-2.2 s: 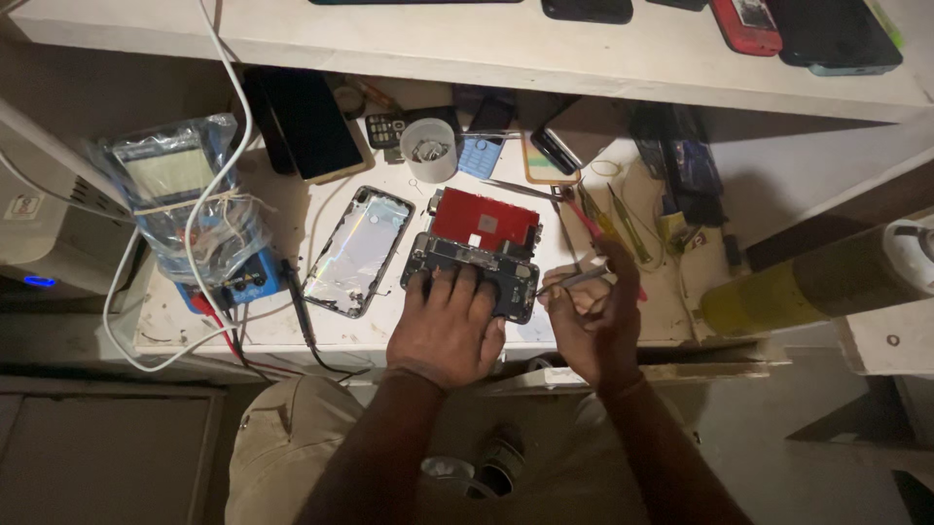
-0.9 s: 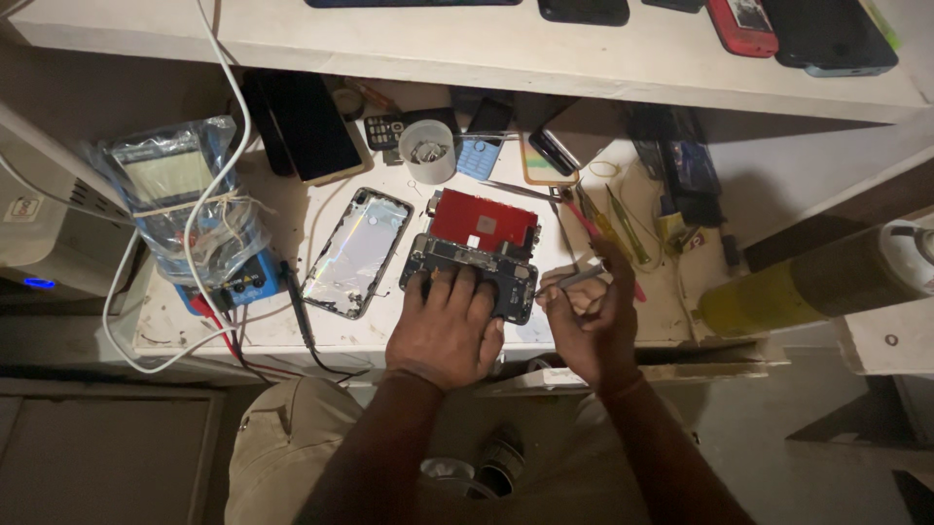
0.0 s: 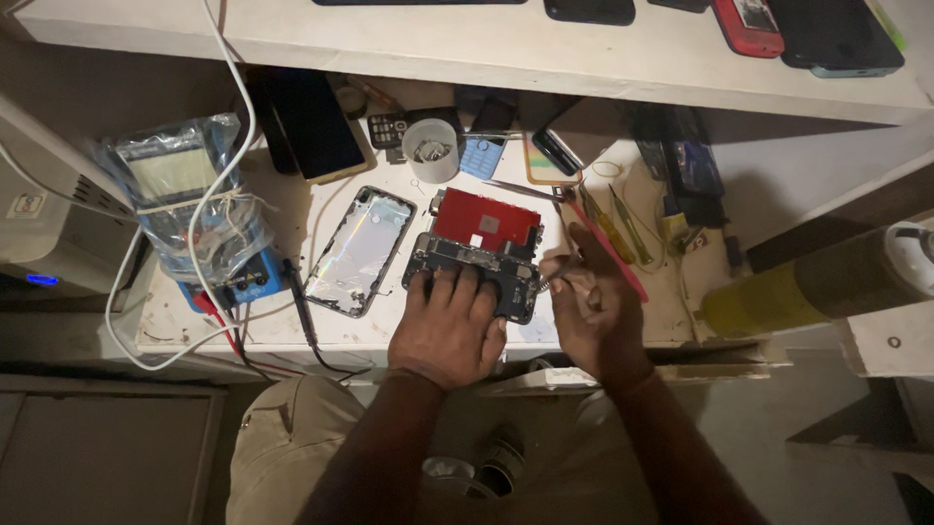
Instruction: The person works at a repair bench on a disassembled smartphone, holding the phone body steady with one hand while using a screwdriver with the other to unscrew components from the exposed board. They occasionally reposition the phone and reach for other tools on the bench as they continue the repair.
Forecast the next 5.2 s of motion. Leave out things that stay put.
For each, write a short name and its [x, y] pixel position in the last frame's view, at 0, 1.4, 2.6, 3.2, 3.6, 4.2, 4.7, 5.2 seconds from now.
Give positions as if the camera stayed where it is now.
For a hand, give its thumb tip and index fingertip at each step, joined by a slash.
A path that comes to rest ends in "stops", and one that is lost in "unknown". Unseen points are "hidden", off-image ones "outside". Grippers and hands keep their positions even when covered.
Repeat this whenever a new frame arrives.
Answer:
straight metal tweezers: [559, 273] [576, 270] [604, 253] [609, 247] [585, 260] [584, 258] [590, 258] [595, 261]
left hand: [498, 326]/[485, 285] [498, 325]/[484, 288] [497, 326]/[483, 285] [498, 325]/[484, 284] [494, 326]/[484, 284] [496, 322]/[483, 282] [513, 315]/[503, 287] [512, 309]/[491, 267]
right hand: [554, 281]/[570, 229] [573, 272]/[598, 233] [607, 253]/[645, 227] [611, 244]/[639, 232] [582, 272]/[587, 275] [593, 272]/[590, 261] stops

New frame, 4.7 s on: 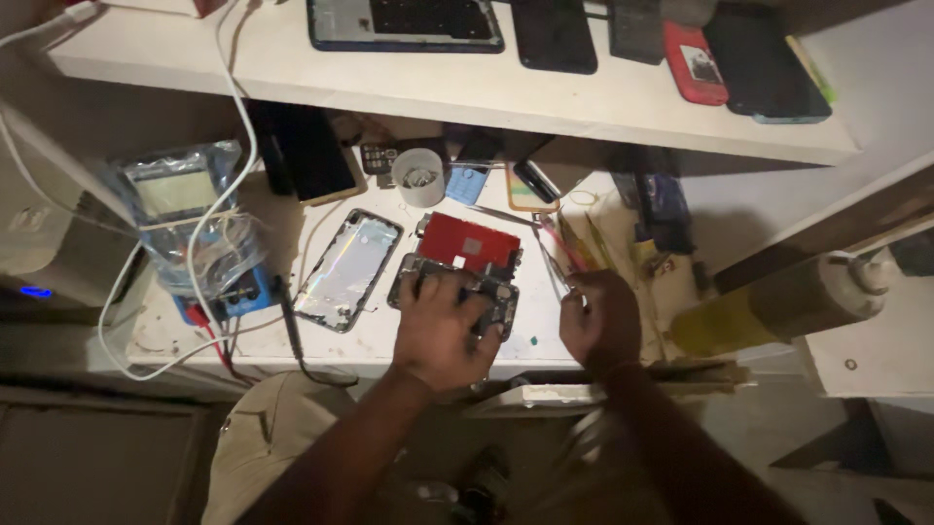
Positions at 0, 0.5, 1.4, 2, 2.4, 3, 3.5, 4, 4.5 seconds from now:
curved-tip metal tweezers: hidden hidden [552, 218] [562, 228] [560, 255] [555, 307] stops
left hand: [494, 334]/[486, 307] [493, 328]/[474, 287] [484, 324]/[463, 287] stops
right hand: [573, 293]/[572, 279] [573, 292]/[571, 280] [544, 238]/[578, 254] [568, 237]/[587, 248] [639, 241]/[621, 226] [578, 319]/[560, 306] [563, 318]/[549, 307] [556, 320]/[542, 307] [545, 320]/[538, 308]

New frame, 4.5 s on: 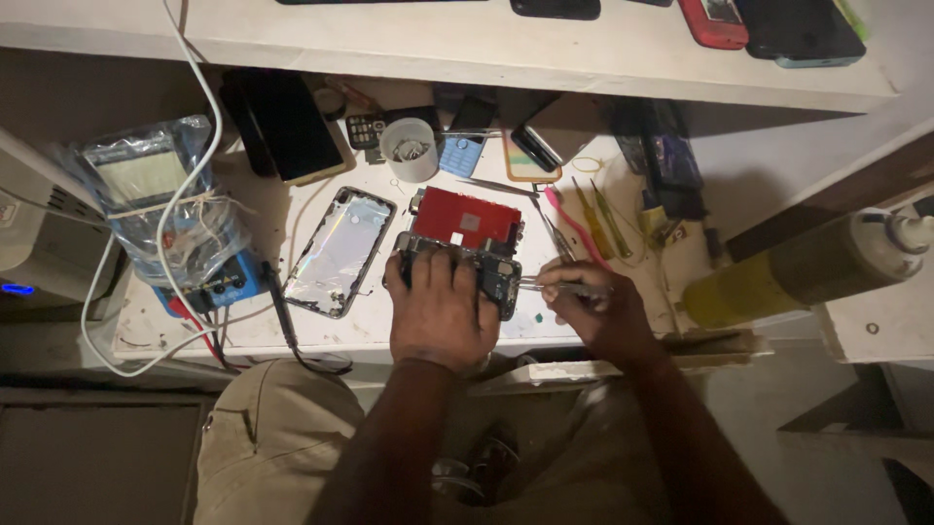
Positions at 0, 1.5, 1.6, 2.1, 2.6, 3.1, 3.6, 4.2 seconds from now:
curved-tip metal tweezers: [560, 286] [569, 284] [569, 284] [571, 294] [559, 300] stops
right hand: [550, 296]/[543, 284] [552, 297]/[550, 280] [552, 296]/[548, 282] [553, 292]/[556, 279] [548, 301]/[552, 290] [542, 303]/[552, 296] stops

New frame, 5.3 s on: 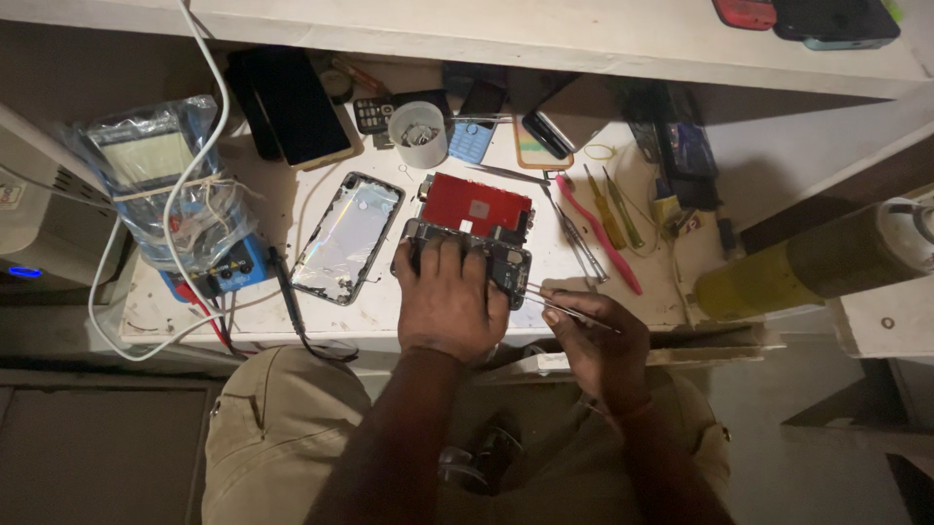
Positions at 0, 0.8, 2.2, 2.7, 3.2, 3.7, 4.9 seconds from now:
curved-tip metal tweezers: [571, 311] [570, 301] [583, 285] [571, 296] [571, 307] [568, 308] [571, 287]
right hand: [553, 317]/[556, 302] [555, 306]/[554, 294] [572, 286]/[579, 275] [553, 303]/[561, 286] [554, 314]/[555, 296] [552, 317]/[555, 300] [561, 291]/[568, 275]

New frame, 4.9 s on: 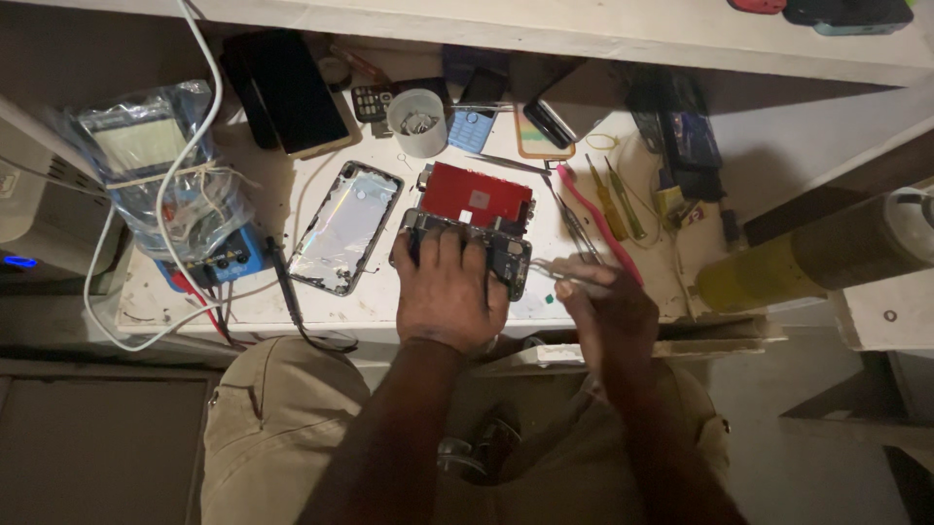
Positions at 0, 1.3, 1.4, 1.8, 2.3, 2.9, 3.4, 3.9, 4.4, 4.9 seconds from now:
curved-tip metal tweezers: [572, 279] [584, 251] [584, 251] [584, 249] [583, 249] [584, 247] [583, 253] [592, 263] [585, 271] [597, 267]
right hand: [562, 283]/[569, 266] [571, 255]/[573, 246] [569, 254]/[571, 248] [568, 250]/[572, 244] [571, 250]/[570, 241] [570, 244]/[566, 240] [567, 253]/[571, 251] [581, 262]/[598, 250] [569, 271]/[589, 262] [581, 269]/[601, 257]

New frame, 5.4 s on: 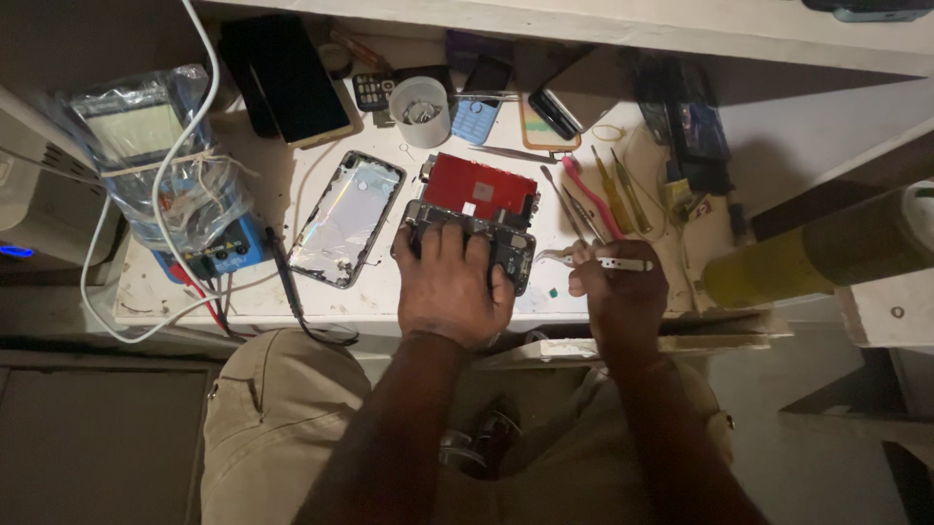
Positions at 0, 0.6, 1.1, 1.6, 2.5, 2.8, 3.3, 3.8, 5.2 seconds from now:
curved-tip metal tweezers: [595, 261] [607, 257] [605, 261] [565, 268] [561, 265] [601, 256] [614, 264] [577, 263] [569, 256]
right hand: [582, 255]/[595, 253] [620, 226]/[615, 211] [589, 241]/[593, 235] [552, 269]/[548, 261] [545, 271]/[538, 262] [623, 220]/[596, 224] [590, 268]/[599, 268] [559, 265]/[555, 267] [554, 261]/[549, 255]

